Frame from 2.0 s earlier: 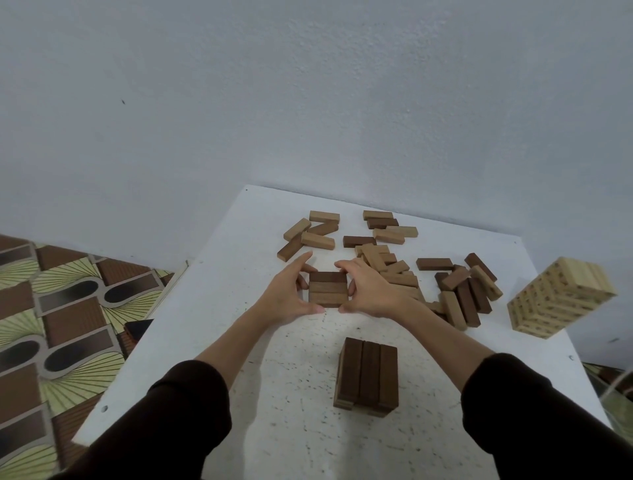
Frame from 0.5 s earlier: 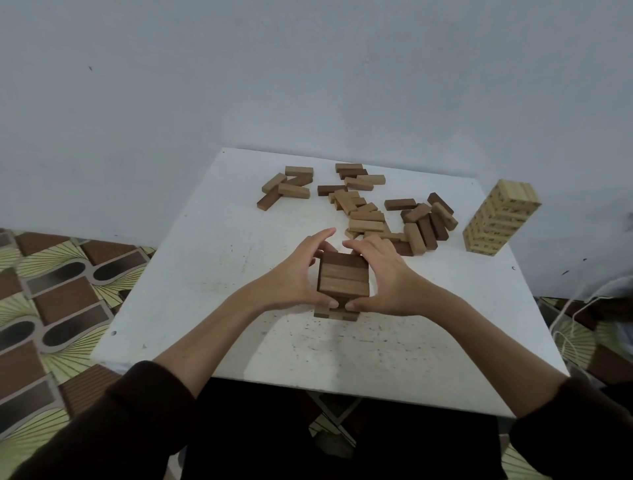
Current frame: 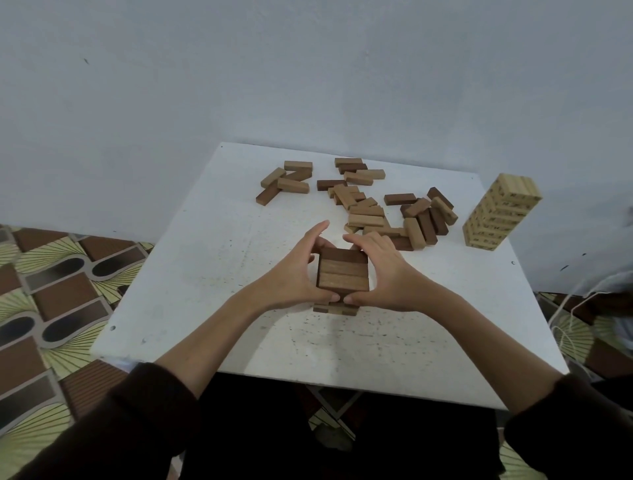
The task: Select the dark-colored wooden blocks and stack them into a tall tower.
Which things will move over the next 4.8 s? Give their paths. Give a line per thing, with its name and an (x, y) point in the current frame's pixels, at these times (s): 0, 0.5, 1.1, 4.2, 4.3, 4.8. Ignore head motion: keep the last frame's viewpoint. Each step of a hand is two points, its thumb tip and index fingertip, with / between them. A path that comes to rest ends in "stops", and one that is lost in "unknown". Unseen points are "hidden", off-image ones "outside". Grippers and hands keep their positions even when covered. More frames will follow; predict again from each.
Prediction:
left hand: (342, 298)/(329, 225) (307, 253)/(318, 245) (319, 263)/(320, 238) (318, 245)/(325, 237) (316, 250)/(320, 240) (281, 221)/(271, 198)
right hand: (338, 296)/(341, 231) (382, 257)/(375, 246) (366, 264)/(361, 249) (374, 259)/(365, 248) (378, 258)/(371, 243) (361, 230)/(359, 203)

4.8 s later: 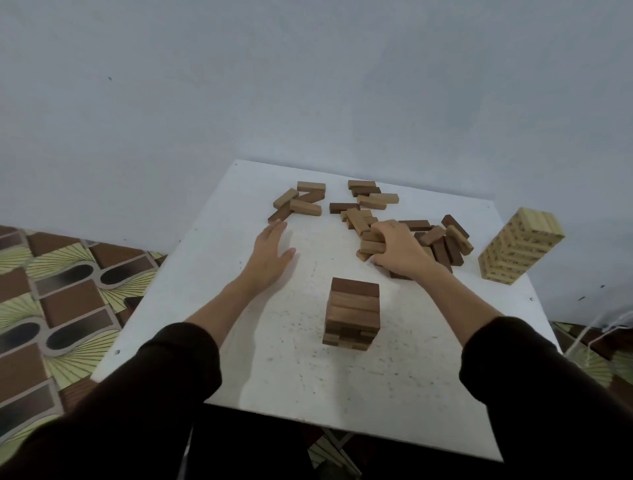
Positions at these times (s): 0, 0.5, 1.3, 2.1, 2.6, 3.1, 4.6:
row of three wooden blocks, dark with a light middle: (373, 245) (346, 234) (314, 246) (314, 246) (327, 228) (355, 267) (357, 295)
left hand: (292, 244)/(283, 220) (290, 231)/(284, 221) (318, 267)/(307, 219) (316, 267)/(304, 219) (326, 250)/(320, 194) (355, 295)/(351, 213) (354, 325)/(349, 244)
right hand: (373, 256)/(372, 228) (345, 244)/(349, 228) (313, 270)/(308, 230) (312, 266)/(310, 223) (325, 248)/(324, 208) (350, 291)/(351, 222) (346, 324)/(358, 252)

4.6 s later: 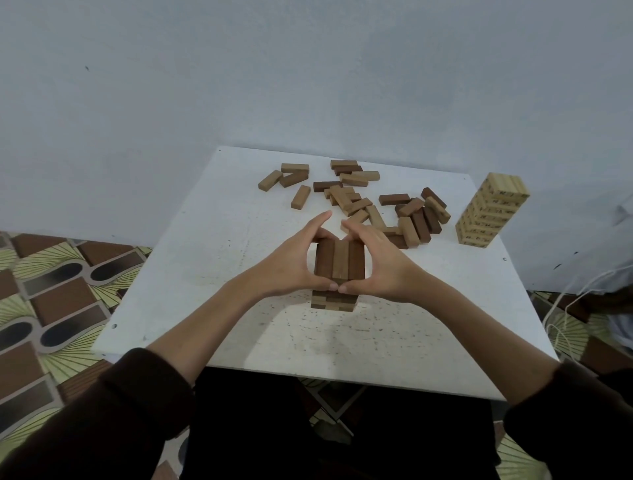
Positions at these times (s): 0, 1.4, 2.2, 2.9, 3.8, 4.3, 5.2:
left hand: (339, 286)/(331, 213) (315, 248)/(320, 232) (348, 282)/(308, 223) (338, 288)/(320, 218) (313, 244)/(317, 230) (301, 243)/(310, 228) (309, 217)/(307, 199)
right hand: (332, 286)/(340, 220) (371, 254)/(363, 239) (337, 273)/(358, 229) (336, 287)/(351, 223) (369, 249)/(361, 235) (375, 236)/(356, 233) (345, 228)/(332, 224)

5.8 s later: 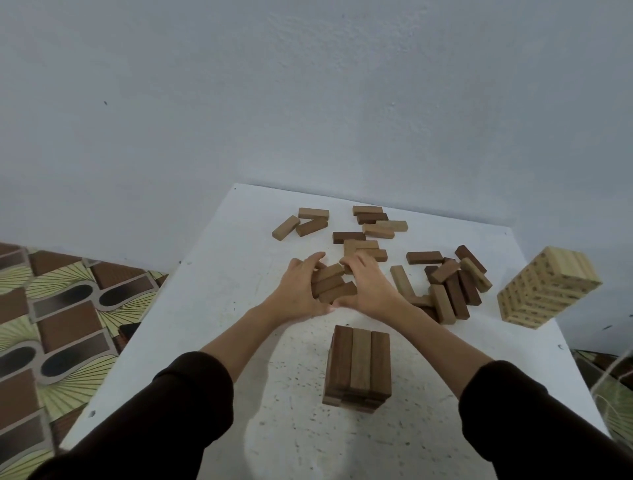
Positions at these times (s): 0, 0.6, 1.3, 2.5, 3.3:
row of three light brown wooden blocks: (331, 283) (329, 285) (328, 285) (352, 286) (369, 351)
left hand: (338, 305)/(325, 254) (329, 304)/(312, 249) (327, 306)/(310, 250) (344, 308)/(325, 232) (355, 380)/(346, 291)
right hand: (331, 300)/(339, 258) (336, 306)/(339, 258) (335, 307)/(339, 257) (361, 308)/(363, 244) (373, 378)/(379, 299)

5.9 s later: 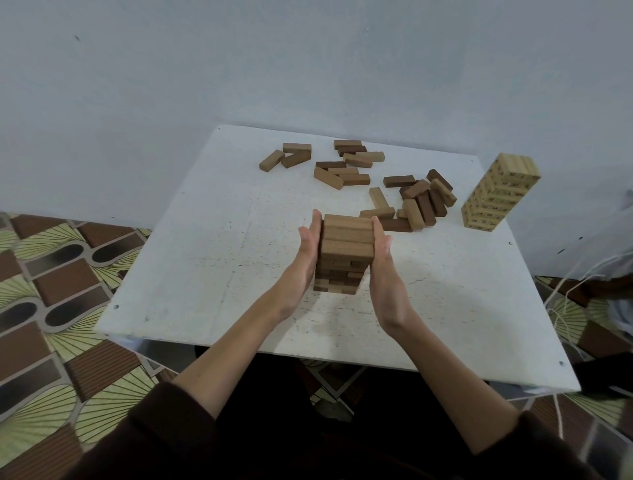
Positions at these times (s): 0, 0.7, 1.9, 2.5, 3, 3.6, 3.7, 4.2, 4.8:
row of three wooden blocks, brown, light and dark: (380, 214) (380, 214) (380, 214) (380, 214) (380, 214) (380, 214) (380, 214) (380, 214) (366, 211)
left hand: (323, 231)/(322, 212) (335, 240)/(313, 207) (340, 268)/(324, 198) (313, 224)/(322, 206) (320, 224)/(322, 206) (326, 238)/(317, 210) (327, 237)/(316, 209) (300, 208)/(302, 194) (331, 213)/(336, 199)
right hand: (384, 234)/(375, 213) (344, 246)/(354, 225) (345, 267)/(360, 201) (373, 226)/(352, 230) (367, 229)/(369, 213) (348, 261)/(364, 214) (348, 261)/(366, 214) (382, 214)/(374, 207) (384, 216)/(367, 203)

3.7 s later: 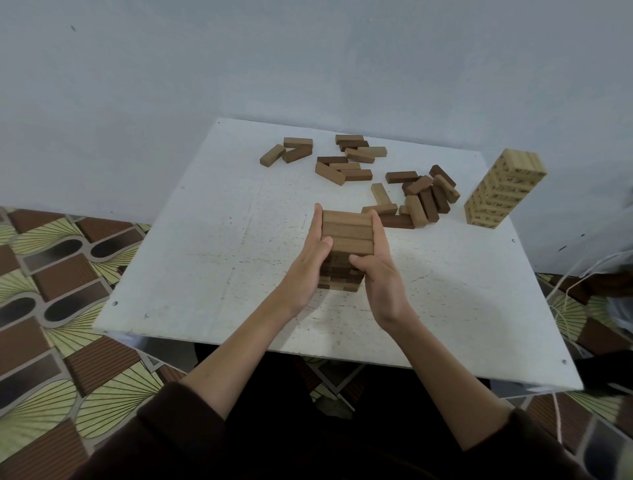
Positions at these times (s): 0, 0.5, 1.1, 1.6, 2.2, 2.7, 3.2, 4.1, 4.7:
row of three wooden blocks, brown, light and dark: (381, 210) (381, 210) (368, 207) (340, 195) (336, 192) (337, 196) (336, 198) (346, 162) (349, 218)
left hand: (330, 234)/(319, 205) (303, 204)/(304, 189) (333, 209)/(338, 195) (323, 197)/(330, 198) (322, 191)/(318, 180) (337, 224)/(338, 178) (338, 223)/(336, 176) (342, 195)/(339, 128) (347, 244)/(346, 164)
right hand: (351, 258)/(369, 211) (386, 211)/(377, 203) (386, 212)/(370, 200) (387, 218)/(380, 207) (346, 187)/(346, 182) (333, 225)/(340, 181) (333, 223)/(339, 183) (344, 192)/(349, 137) (348, 246)/(353, 177)

